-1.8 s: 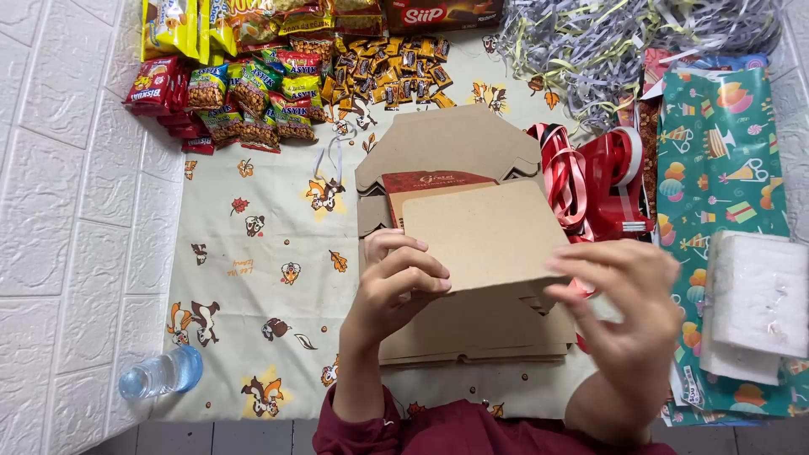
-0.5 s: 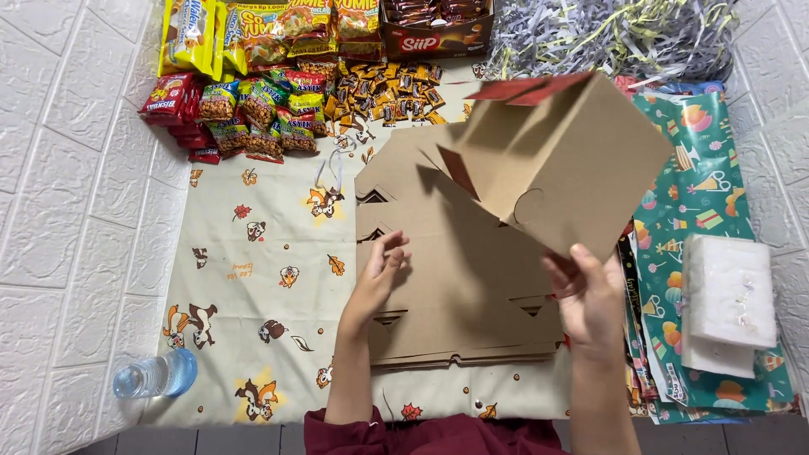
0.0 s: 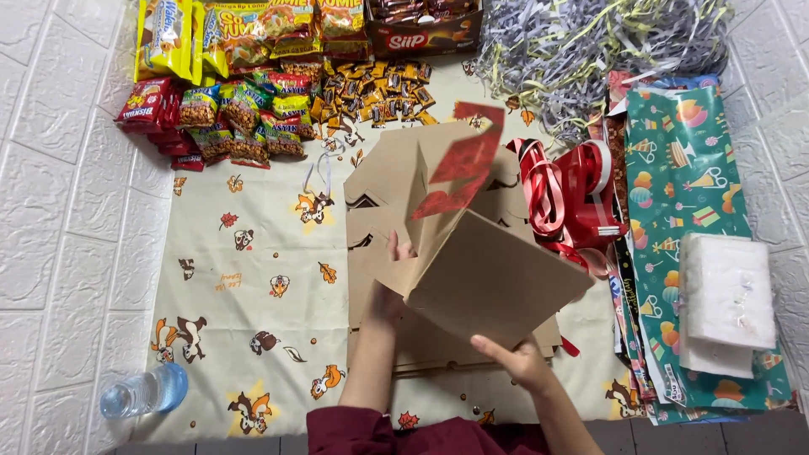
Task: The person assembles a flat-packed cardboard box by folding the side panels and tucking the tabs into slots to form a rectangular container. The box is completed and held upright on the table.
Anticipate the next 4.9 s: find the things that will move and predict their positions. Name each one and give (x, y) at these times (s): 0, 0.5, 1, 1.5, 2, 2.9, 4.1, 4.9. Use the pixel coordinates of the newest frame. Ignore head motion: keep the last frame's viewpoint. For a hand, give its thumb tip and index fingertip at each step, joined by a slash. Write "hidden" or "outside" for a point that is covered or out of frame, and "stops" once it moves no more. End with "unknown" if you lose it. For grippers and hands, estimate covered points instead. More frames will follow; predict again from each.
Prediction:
brown cardboard box with red printed flaps: (470, 240) (435, 194) (414, 190) (429, 195) (453, 209) (431, 208) stops
left hand: (396, 230)/(400, 260) (281, 262)/(321, 240) (295, 244)/(308, 236) (396, 258)/(376, 240) (468, 315)/(440, 282) (465, 227)/(456, 195) (460, 234)/(452, 191) (460, 227)/(450, 191)
right hand: (476, 341)/(479, 320) (579, 157)/(595, 132) (496, 156)/(494, 140) (490, 236)/(483, 229) (489, 227)/(489, 202) (490, 223)/(483, 201) (474, 206)/(457, 166) (489, 222)/(464, 187)

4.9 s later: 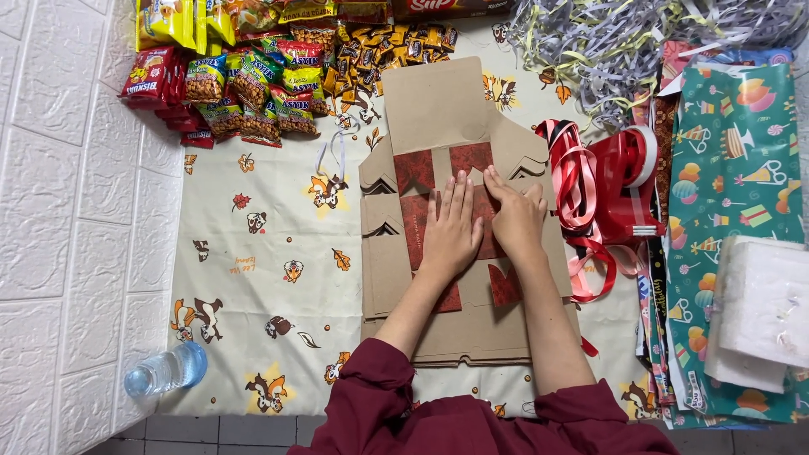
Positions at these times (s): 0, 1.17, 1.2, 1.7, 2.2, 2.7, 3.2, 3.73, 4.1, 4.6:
left hand: (481, 219)/(471, 181) (432, 210)/(414, 185) (433, 207)/(406, 179) (447, 211)/(433, 179) (436, 209)/(459, 175) (445, 201)/(448, 177) (451, 210)/(438, 183) (462, 206)/(434, 175) stops
right hand: (512, 214)/(486, 175) (462, 188)/(461, 164) (461, 188)/(461, 164) (425, 191)/(405, 173) (410, 199)/(391, 180) (408, 193)/(391, 173) (409, 199)/(393, 168) (521, 243)/(497, 203) (510, 238)/(485, 203) (512, 223)/(500, 185)

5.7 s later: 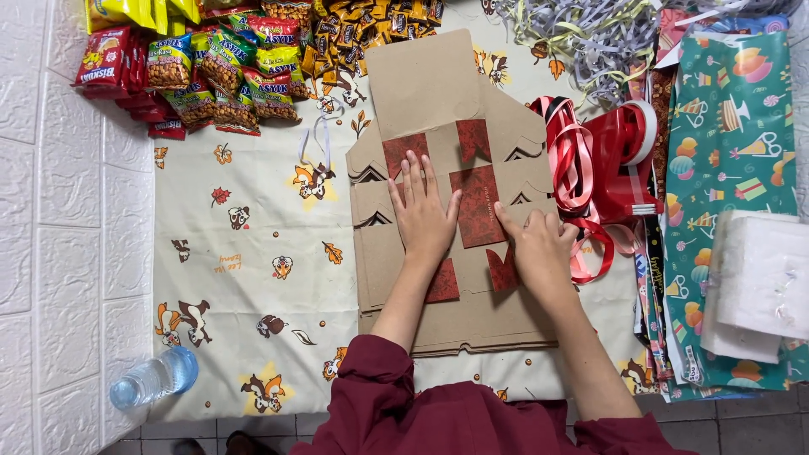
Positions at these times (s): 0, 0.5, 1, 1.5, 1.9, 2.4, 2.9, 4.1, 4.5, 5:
left hand: (462, 191)/(427, 158) (461, 192)/(426, 157) (462, 194)/(428, 159) (462, 198)/(456, 166) (459, 199)/(455, 164) (459, 200)/(457, 163) (459, 203)/(458, 163) (437, 232)/(418, 226) (432, 236)/(417, 226) (438, 228)/(415, 223)
right hand: (524, 235)/(497, 214) (534, 259)/(502, 238) (512, 242)/(477, 225) (421, 258)/(394, 246) (413, 267)/(396, 245) (413, 266)/(394, 235) (414, 268)/(395, 230) (404, 260)/(393, 221) stops

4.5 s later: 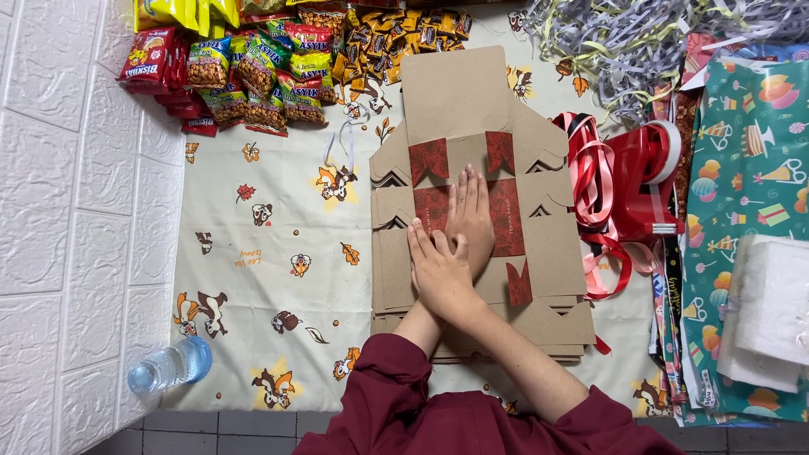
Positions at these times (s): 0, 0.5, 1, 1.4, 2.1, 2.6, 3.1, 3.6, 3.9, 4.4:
left hand: (450, 243)/(435, 233) (456, 236)/(433, 230) (439, 250)/(420, 227) (453, 225)/(432, 198) (480, 211)/(481, 173) (480, 212)/(483, 174) (477, 209)/(481, 173) (476, 211)/(481, 174) (474, 208)/(481, 179) (436, 196)/(459, 192)
right hand: (419, 269)/(413, 230) (415, 266)/(412, 226) (413, 260)/(413, 220) (413, 246)/(414, 208) (410, 251)/(402, 214) (527, 262)/(556, 215) (518, 266)/(553, 209) (520, 291)/(548, 235) (525, 299)/(536, 237) (443, 310)/(422, 277)

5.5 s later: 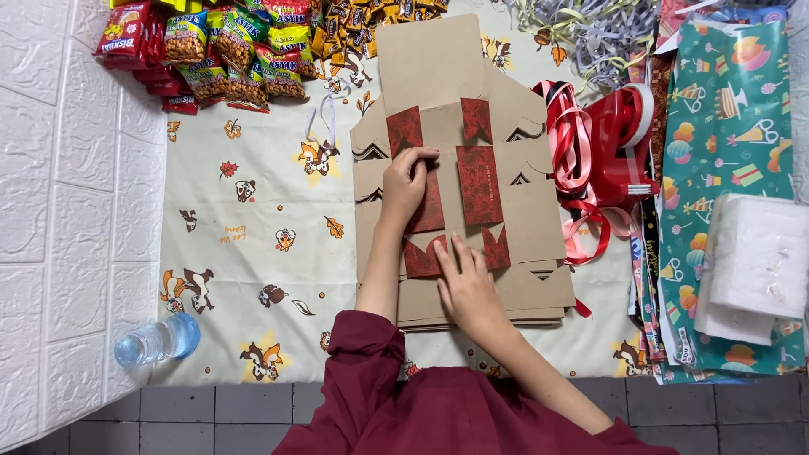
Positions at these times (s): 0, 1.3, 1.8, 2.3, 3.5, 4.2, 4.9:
brown cardboard box with red printed flaps: (441, 153) (449, 165) (453, 163) (485, 142) (488, 138) stops
left hand: (419, 164)/(437, 157) (404, 177)/(395, 161) (394, 199)/(388, 204) (420, 185)/(416, 181) (444, 181)/(439, 197) (442, 182)/(444, 202) (450, 185)/(446, 175)
right hand: (445, 285)/(435, 247) (411, 299)/(421, 220) (421, 288)/(454, 216) (463, 227)/(460, 213) (460, 213)/(462, 216) (454, 201)/(446, 199) (448, 222)/(451, 202)

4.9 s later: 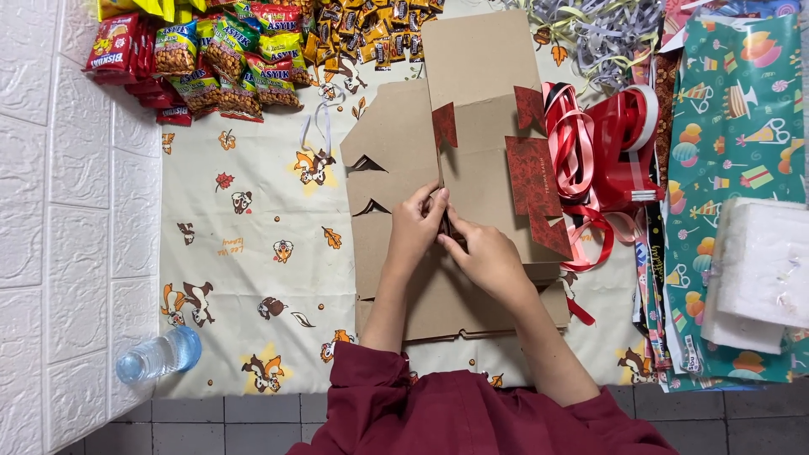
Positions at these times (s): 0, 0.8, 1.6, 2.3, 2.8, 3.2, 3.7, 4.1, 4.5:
brown cardboard box with red printed flaps: (490, 149) (485, 152) (474, 167) (470, 175) (463, 174) (460, 170) (441, 217) stops
left hand: (447, 194)/(443, 183) (421, 202)/(420, 189) (437, 218)/(416, 177) (481, 279)/(478, 272) (453, 231)/(464, 215) (453, 206)/(468, 190) (514, 213)/(515, 194) (502, 188)/(501, 186) (502, 186)/(500, 187)
right hand: (445, 235)/(449, 213) (446, 255)/(444, 225) (527, 226)/(520, 202) (485, 244)/(508, 187) (474, 248)/(495, 182) (536, 230)/(520, 195) (542, 223)/(523, 205) (571, 232)/(582, 217) (547, 226)/(556, 224)

